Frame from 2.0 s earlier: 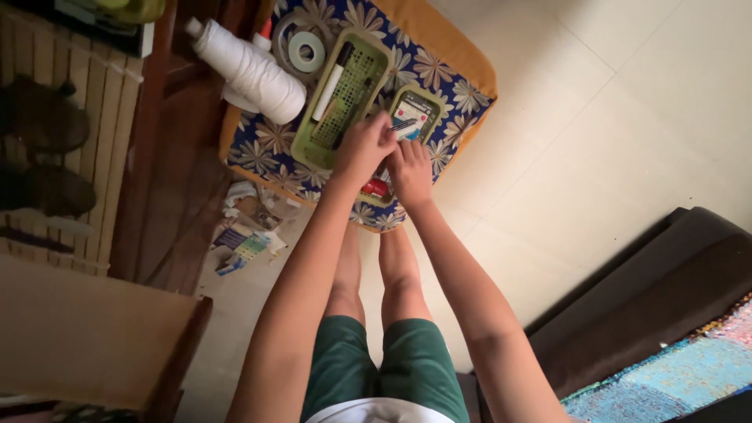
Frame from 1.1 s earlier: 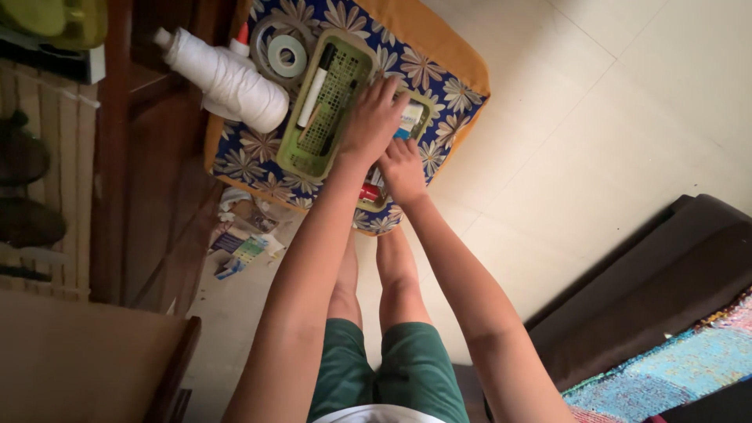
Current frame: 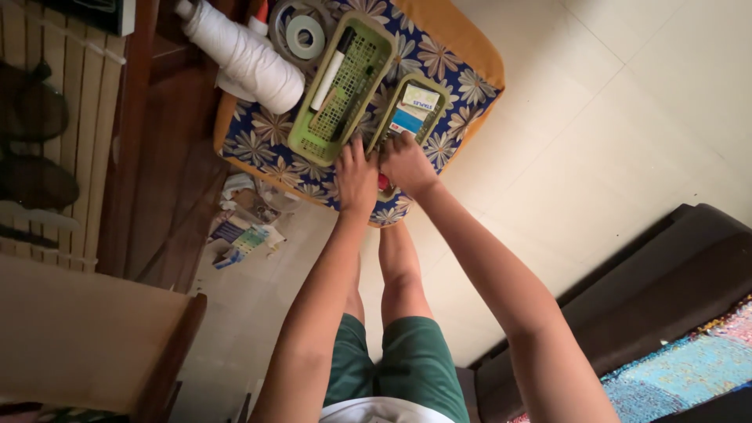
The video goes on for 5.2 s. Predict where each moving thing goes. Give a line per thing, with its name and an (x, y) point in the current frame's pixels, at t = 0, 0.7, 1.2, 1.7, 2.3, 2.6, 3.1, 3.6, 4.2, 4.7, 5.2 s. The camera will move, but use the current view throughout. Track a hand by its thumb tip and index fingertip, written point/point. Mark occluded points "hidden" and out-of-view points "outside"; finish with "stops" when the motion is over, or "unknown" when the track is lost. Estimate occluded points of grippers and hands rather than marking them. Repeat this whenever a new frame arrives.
small red stapler: (383, 181) (383, 181) (383, 181) (383, 181) (383, 181) (383, 181) (383, 181) (383, 181) (383, 181) (390, 159) (444, 160)
left hand: (370, 159)/(370, 149) (372, 167)/(367, 154) (372, 148)/(368, 140) (376, 155)/(371, 152) (382, 149)/(376, 148) (381, 152)/(376, 151) (339, 135)/(335, 133) outside/(32, 7) (338, 152)/(331, 157) (352, 176)/(351, 168) (364, 158)/(365, 149)
right hand: (392, 161)/(392, 157) (397, 171)/(388, 157) (408, 126)/(411, 112) (403, 133)/(405, 100) (413, 111)/(416, 110) (384, 158)/(386, 137) (355, 131)/(348, 123) (347, 153)/(337, 142) (389, 191)/(387, 176) (385, 172)/(386, 154) (442, 162)/(443, 152)

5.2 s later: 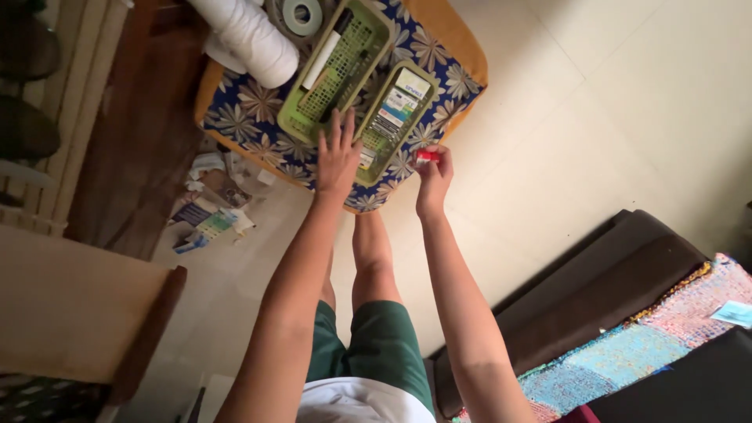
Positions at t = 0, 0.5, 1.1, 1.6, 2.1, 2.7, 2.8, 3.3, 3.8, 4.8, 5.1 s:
small red stapler: (428, 156) (404, 172) (368, 189) (377, 189) hidden hidden hidden hidden hidden (410, 181) (416, 182)
silver nail clipper: hidden (372, 151) outside outside hidden hidden hidden hidden hidden hidden hidden
small white box with red label: (365, 157) (365, 157) (365, 157) (365, 157) hidden hidden hidden hidden (396, 120) stops
left hand: (352, 148)/(352, 140) (360, 150)/(356, 149) outside/(80, 18) outside (359, 156)/(362, 150) (353, 146)/(350, 144) (355, 149)/(350, 147) (356, 147)/(355, 146) (348, 134)/(341, 134) (368, 168)/(378, 154) (370, 164)/(374, 156)
right hand: (426, 158)/(428, 148) (414, 151)/(407, 158) (366, 163)/(360, 176) (375, 169)/(370, 176) (378, 175)/(384, 154) (367, 171)/(365, 166) (362, 173)/(363, 174) (368, 168)/(369, 167) (400, 120)/(410, 120) (422, 163)/(413, 164) (428, 160)/(418, 166)

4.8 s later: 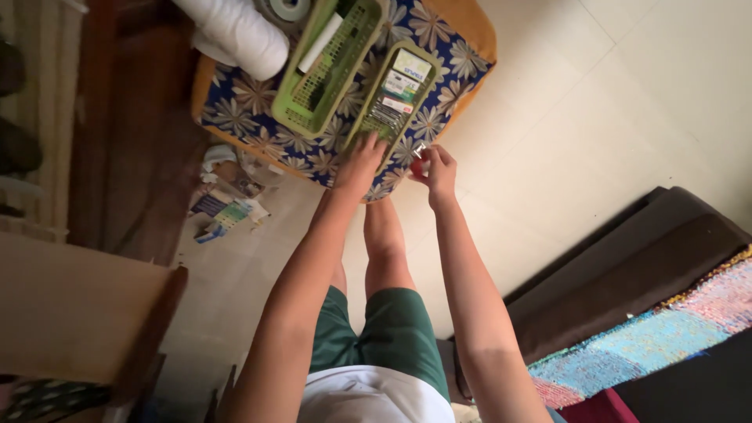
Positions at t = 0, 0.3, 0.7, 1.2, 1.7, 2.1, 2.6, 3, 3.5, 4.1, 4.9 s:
small red stapler: (418, 168) (424, 169) (421, 171) (414, 165) (406, 158) (405, 166) (407, 180) (408, 191) (409, 189) (414, 187) hidden
small metal rings and trinkets: (419, 152) (418, 154) (417, 158) (414, 164) (382, 157) (378, 162) (399, 166) (394, 165) (403, 163) (406, 160) (233, 113)
left hand: (373, 157)/(383, 141) (376, 151)/(380, 143) (372, 148)/(376, 139) (374, 149)/(377, 141) (375, 157)/(371, 147) (370, 164)/(370, 149) (376, 167)/(376, 149) (392, 165)/(389, 157) (367, 146)/(374, 133) (370, 154)/(377, 133) (192, 107)/(186, 99)
right hand: (430, 149)/(420, 151) (435, 146)/(424, 153) (421, 142)/(416, 155) (420, 153)/(421, 163) (385, 149)/(380, 138) (383, 162)/(382, 161) (401, 155)/(397, 158) (402, 165)/(394, 164) (406, 161)/(400, 158) (411, 160)/(403, 157) (258, 109)/(253, 93)

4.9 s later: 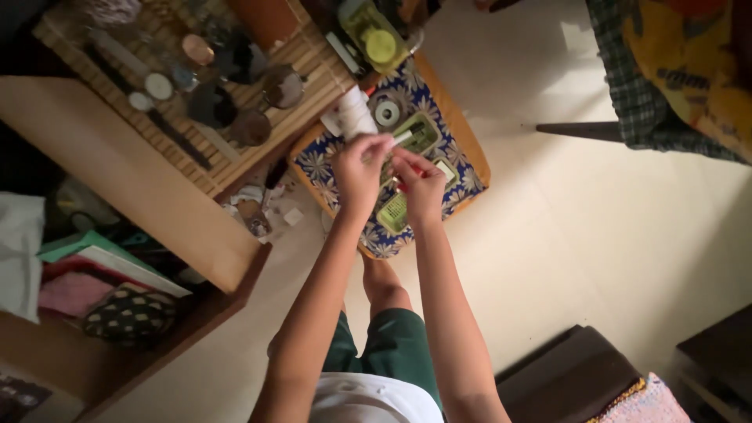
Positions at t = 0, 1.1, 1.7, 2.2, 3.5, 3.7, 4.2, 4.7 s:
small red stapler: hidden (448, 221) (441, 228) (364, 319) outside outside hidden hidden
small metal rings and trinkets: (394, 155) (429, 204) (421, 208) (319, 328) outside outside hidden hidden
left hand: (393, 145)/(390, 141) (424, 209)/(427, 194) (412, 213)/(409, 208) (312, 331)/(308, 326) outside outside outside outside
right hand: (397, 159)/(396, 151) (437, 205)/(436, 198) (428, 211)/(438, 198) (323, 332)/(329, 322) outside outside outside outside

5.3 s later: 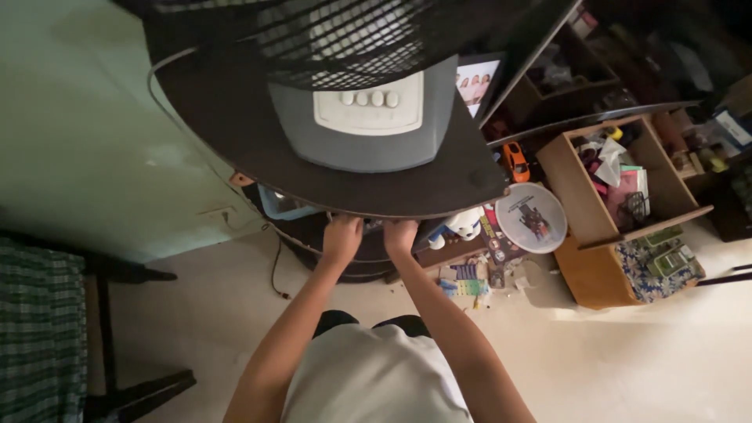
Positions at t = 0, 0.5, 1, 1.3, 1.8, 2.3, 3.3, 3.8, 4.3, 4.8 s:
small red stapler: hidden (546, 283) (734, 315) outside outside (751, 185) (711, 145) stops
left hand: (360, 219)/(359, 218) (504, 271)/(507, 271) (713, 313)/(706, 306) (744, 293)/(734, 280) outside (751, 191)/(746, 182) (715, 183)/(722, 174) (652, 267)/(649, 267) (652, 260)/(652, 260) (657, 257)/(657, 256)
right hand: (388, 213)/(400, 202) (561, 275)/(539, 263) (736, 319)/(742, 301) outside outside outside/(747, 247) (708, 255)/(705, 252) (651, 261)/(650, 259) (666, 252)/(668, 249) (654, 259)/(649, 263)

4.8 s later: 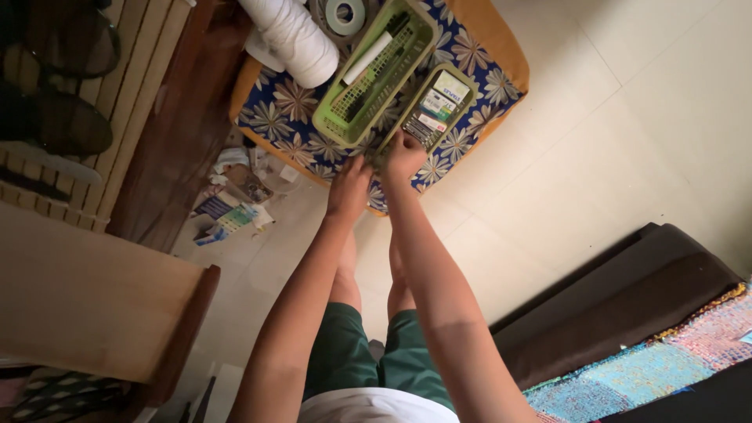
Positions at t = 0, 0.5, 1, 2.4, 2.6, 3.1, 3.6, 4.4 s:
small green plastic basket: (425, 121) (422, 126) (420, 126) (419, 125) (419, 122) (417, 137) stops
left hand: (366, 179)/(369, 171) (375, 184)/(372, 165) (382, 168)/(375, 159) (380, 148)/(380, 140) (379, 149)/(380, 142) (376, 170)/(377, 154) (92, 24)/(69, 11) outside
right hand: (400, 128)/(397, 134) (395, 131)/(391, 135) (403, 138)/(399, 146) (386, 168)/(387, 158) (389, 166)/(389, 157) (394, 167)/(392, 162) (257, 5)/outside outside

